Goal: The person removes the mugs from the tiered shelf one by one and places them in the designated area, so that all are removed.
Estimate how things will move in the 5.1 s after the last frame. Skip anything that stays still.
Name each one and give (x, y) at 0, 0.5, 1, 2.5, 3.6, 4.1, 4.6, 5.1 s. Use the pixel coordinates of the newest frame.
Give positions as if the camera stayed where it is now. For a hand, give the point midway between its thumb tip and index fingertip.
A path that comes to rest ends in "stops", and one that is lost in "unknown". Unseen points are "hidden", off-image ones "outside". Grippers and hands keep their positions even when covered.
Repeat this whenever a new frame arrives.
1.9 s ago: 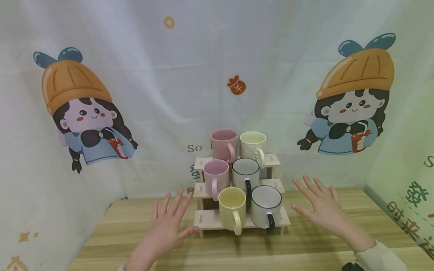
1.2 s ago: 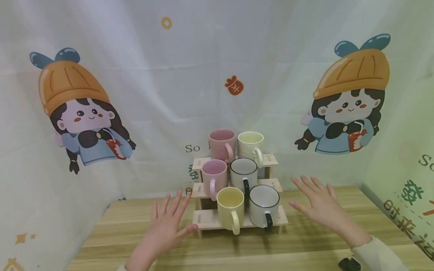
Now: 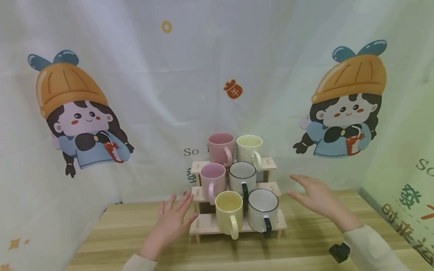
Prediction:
right hand: (278, 179) (276, 177) (274, 177) (262, 162) (249, 159) (250, 157) (250, 156) (253, 155)

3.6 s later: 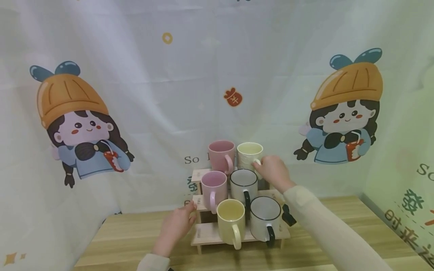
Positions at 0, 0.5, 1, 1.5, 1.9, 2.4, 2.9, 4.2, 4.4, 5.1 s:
cream textured mug: (250, 156) (250, 156) (250, 155) (253, 154) (258, 152) (272, 153) (283, 155) (293, 179) (291, 183) (289, 194)
right hand: (250, 166) (251, 163) (251, 162) (254, 161) (259, 159) (272, 158) (282, 161) (291, 183) (290, 187) (288, 196)

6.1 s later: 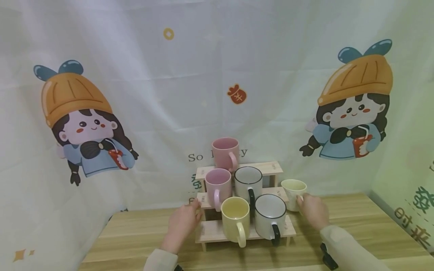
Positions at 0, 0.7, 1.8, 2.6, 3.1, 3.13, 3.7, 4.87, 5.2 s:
right hand: (290, 197) (286, 202) (283, 202) (287, 191) (284, 184) (284, 184) (280, 181) (266, 168) (260, 164)

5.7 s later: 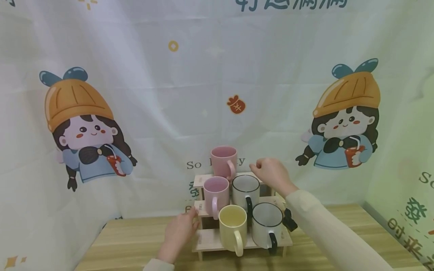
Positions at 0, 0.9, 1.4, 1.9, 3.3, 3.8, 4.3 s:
dusty rose pink mug: (224, 161) (224, 161) (224, 161) (224, 160) (224, 158) (227, 155) (235, 153)
right hand: (248, 169) (235, 165) (225, 166) (222, 166) (224, 161) (227, 158) (233, 157)

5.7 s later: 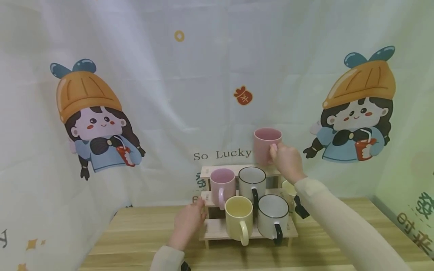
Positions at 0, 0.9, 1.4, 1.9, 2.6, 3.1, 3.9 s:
dusty rose pink mug: (267, 145) (289, 150) (302, 154) (311, 159) (319, 172) (321, 180) (319, 192)
right hand: (265, 150) (287, 154) (298, 158) (306, 163) (314, 174) (315, 183) (315, 193)

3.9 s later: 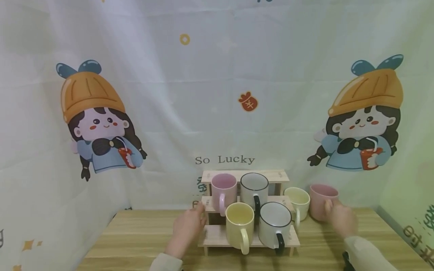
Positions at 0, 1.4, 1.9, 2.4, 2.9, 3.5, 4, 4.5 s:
right hand: (318, 201) (319, 202) (316, 197) (306, 200) (299, 202) (288, 202) (278, 199) (270, 197)

